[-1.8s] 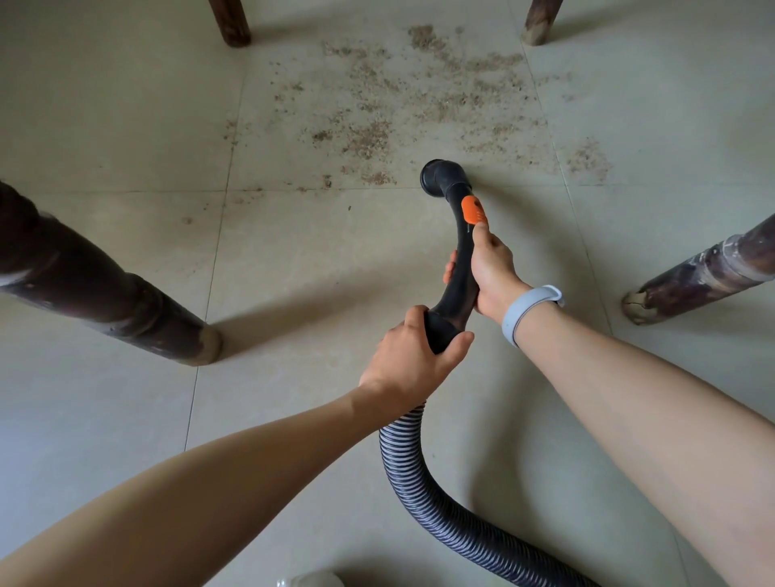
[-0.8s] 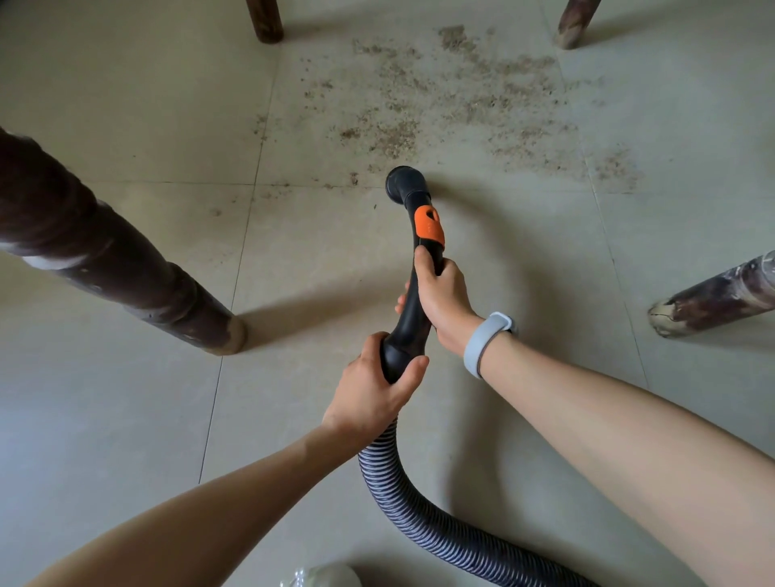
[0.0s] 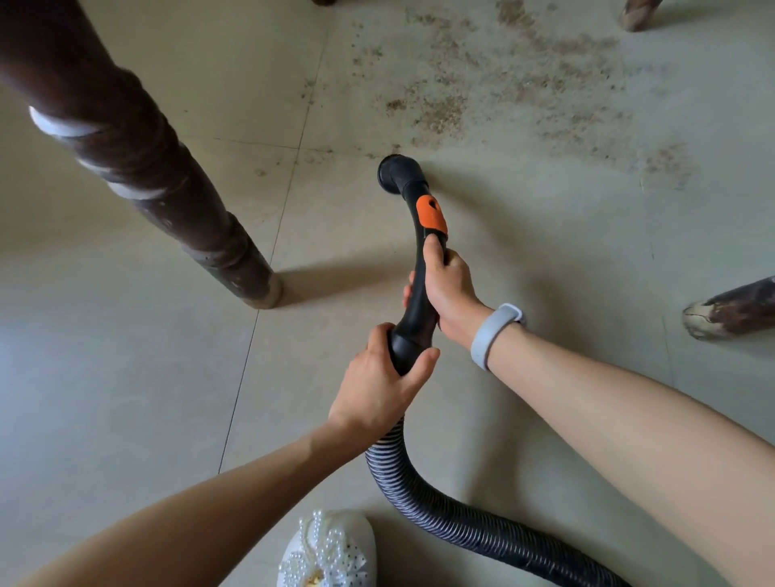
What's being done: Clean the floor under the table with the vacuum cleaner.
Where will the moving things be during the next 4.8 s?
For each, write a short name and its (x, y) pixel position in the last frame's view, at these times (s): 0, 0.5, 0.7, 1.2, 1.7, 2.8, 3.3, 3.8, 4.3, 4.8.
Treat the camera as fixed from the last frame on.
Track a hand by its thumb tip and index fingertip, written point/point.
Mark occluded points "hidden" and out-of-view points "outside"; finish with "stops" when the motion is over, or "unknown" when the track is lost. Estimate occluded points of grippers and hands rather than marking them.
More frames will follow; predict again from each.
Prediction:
black vacuum hose with orange-trimmed handle and brush nozzle: (418, 318) (439, 277) (417, 264) (372, 265) (360, 266) (356, 327) (347, 327) (380, 300) (371, 263) (406, 255)
left hand: (432, 345)/(401, 325) (452, 298)/(421, 296) (429, 282)/(400, 288) (378, 286)/(352, 292) (375, 283)/(346, 292) (380, 352)/(351, 347) (373, 346)/(346, 344) (395, 327)/(372, 314) (378, 282)/(366, 295) (405, 276)/(397, 289)
right hand: (429, 237)/(418, 266) (446, 197)/(440, 227) (430, 181)/(421, 222) (371, 185)/(373, 221) (349, 181)/(350, 221) (329, 245)/(335, 272) (305, 244)/(315, 271) (370, 217)/(373, 238) (353, 186)/(361, 207) (406, 182)/(405, 208)

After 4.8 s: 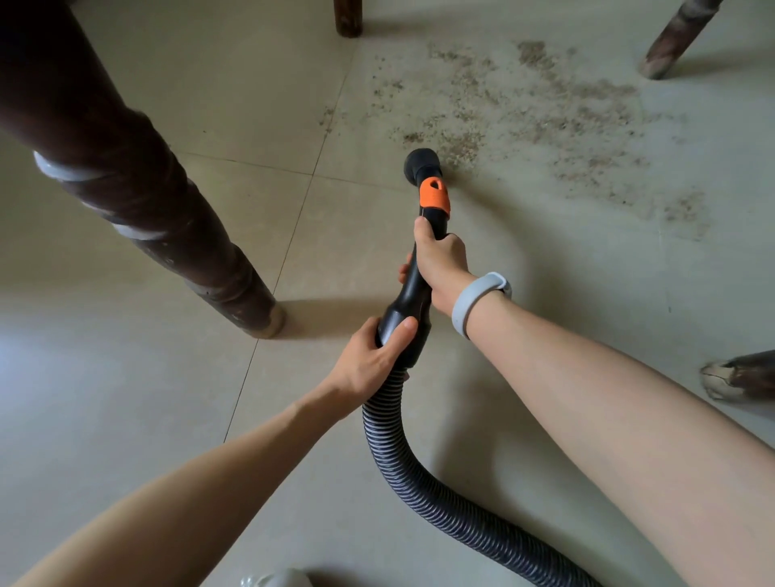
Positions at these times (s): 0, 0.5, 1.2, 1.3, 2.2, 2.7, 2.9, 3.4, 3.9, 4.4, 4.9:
black vacuum hose with orange-trimmed handle and brush nozzle: (414, 295) (473, 300) (584, 305) (600, 307) (647, 335) (683, 329) (680, 319) (646, 303) (586, 291) (547, 285) (524, 274)
left hand: (412, 320)/(403, 330) (468, 319)/(447, 331) (572, 320)/(535, 318) (589, 321)/(551, 319) (627, 333)/(590, 326) (656, 339)/(616, 316) (655, 334)/(609, 312) (619, 323)/(579, 307) (560, 319)/(529, 307) (527, 317)/(495, 304) (517, 317)/(479, 307)
right hand: (419, 221)/(416, 246) (497, 228)/(488, 252) (635, 240)/(614, 267) (660, 250)/(635, 274) (748, 305)/(696, 316) (765, 288)/(722, 307) (750, 274)/(709, 293) (704, 251)/(669, 272) (637, 234)/(607, 255) (585, 219)/(563, 245) (553, 198)/(526, 234)

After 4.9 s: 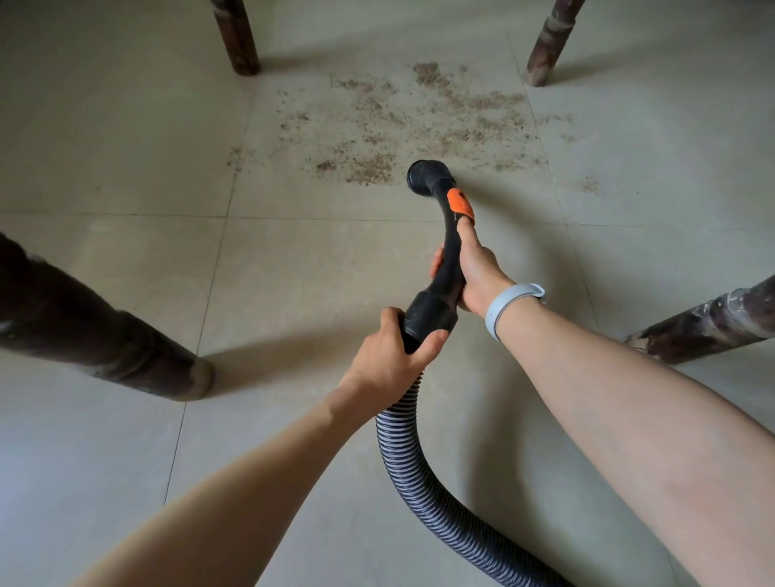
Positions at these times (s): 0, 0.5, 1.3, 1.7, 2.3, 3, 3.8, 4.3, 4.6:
black vacuum hose with orange-trimmed handle and brush nozzle: (444, 286) (429, 277) (355, 270) (315, 271) (250, 275) (244, 344) (315, 291) (403, 267) (458, 262)
left hand: (442, 330)/(408, 326) (430, 319)/(393, 317) (350, 311)/(322, 316) (310, 307)/(284, 316) (243, 306)/(224, 322) (244, 389)/(220, 410) (315, 323)/(301, 336) (389, 298)/(373, 298) (440, 285)/(419, 282)
right hand: (457, 209)/(441, 247) (437, 202)/(424, 233) (351, 183)/(350, 238) (315, 209)/(316, 236) (241, 213)/(247, 241) (230, 285)/(237, 311) (297, 228)/(302, 257) (406, 213)/(406, 235) (470, 210)/(468, 231)

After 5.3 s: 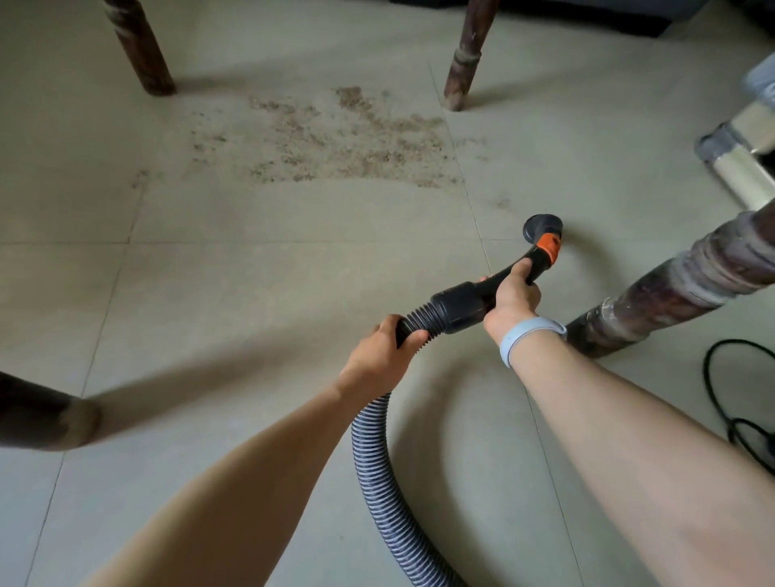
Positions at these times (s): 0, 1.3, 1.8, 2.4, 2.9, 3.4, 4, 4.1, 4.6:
black vacuum hose with orange-trimmed handle and brush nozzle: (475, 298) (379, 284) (293, 319) (199, 435) (179, 520) (182, 483) (268, 543) (290, 544) (190, 511)
left hand: (421, 330)/(402, 324) (340, 352)/(318, 346) (275, 425)/(253, 414) (202, 472)/(171, 482) (193, 545)/(181, 556) (196, 502)/(176, 528) (273, 580)/outside (290, 586)/outside (208, 533)/(188, 560)
right hand: (521, 262)/(507, 274) (395, 230)/(384, 252) (290, 256)/(292, 280) (189, 362)/(207, 369) (195, 382)/(191, 417) (190, 368)/(189, 402) (307, 425)/(295, 456) (329, 430)/(318, 457) (219, 392)/(216, 423)

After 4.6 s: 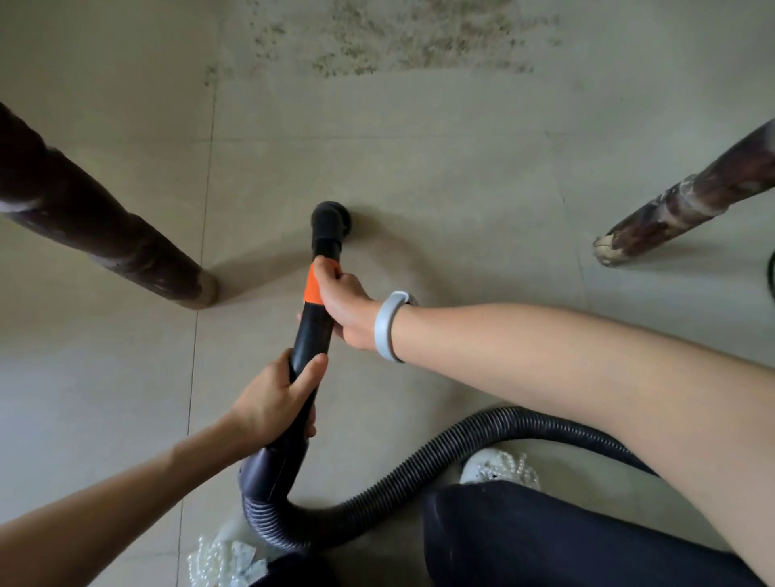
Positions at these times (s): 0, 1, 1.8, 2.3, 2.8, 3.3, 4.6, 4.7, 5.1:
black vacuum hose with orange-trimmed handle and brush nozzle: (309, 345) (437, 346) (537, 470) (554, 554) (543, 548) (497, 531) hidden hidden hidden
left hand: (327, 357)/(314, 375) (439, 362)/(414, 369) (381, 426)/(374, 367) (379, 439)/(372, 366) (365, 426)/(361, 362) (358, 420)/(358, 368) unknown
right hand: (319, 259)/(316, 288) (487, 293)/(474, 309) (471, 384)/(491, 379) (490, 443)/(507, 439) (476, 439)/(491, 437) (436, 427)/(456, 418) unknown

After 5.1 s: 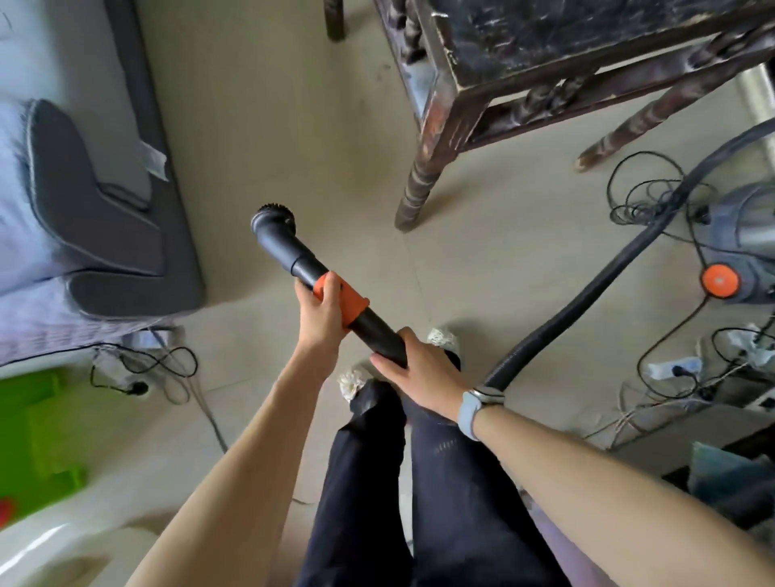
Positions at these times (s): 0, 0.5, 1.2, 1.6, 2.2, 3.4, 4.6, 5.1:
black vacuum hose with orange-trimmed handle and brush nozzle: (380, 336) (278, 180) (272, 48) (295, 103) (310, 193) (333, 239) (353, 225) (380, 254)
left hand: (339, 276)/(331, 276) (236, 113)/(230, 122) outside (296, 57)/(292, 68) (303, 164)/(300, 171) (330, 213)/(324, 212) (302, 231)/(296, 199) (318, 241)/(322, 213)
right hand: (372, 355)/(396, 350) (263, 191)/(295, 202) (252, 32)/(280, 73) (278, 90)/(301, 115) (301, 190)/(315, 202) (323, 236)/(331, 241) (349, 225)/(356, 223) (367, 248)/(382, 250)

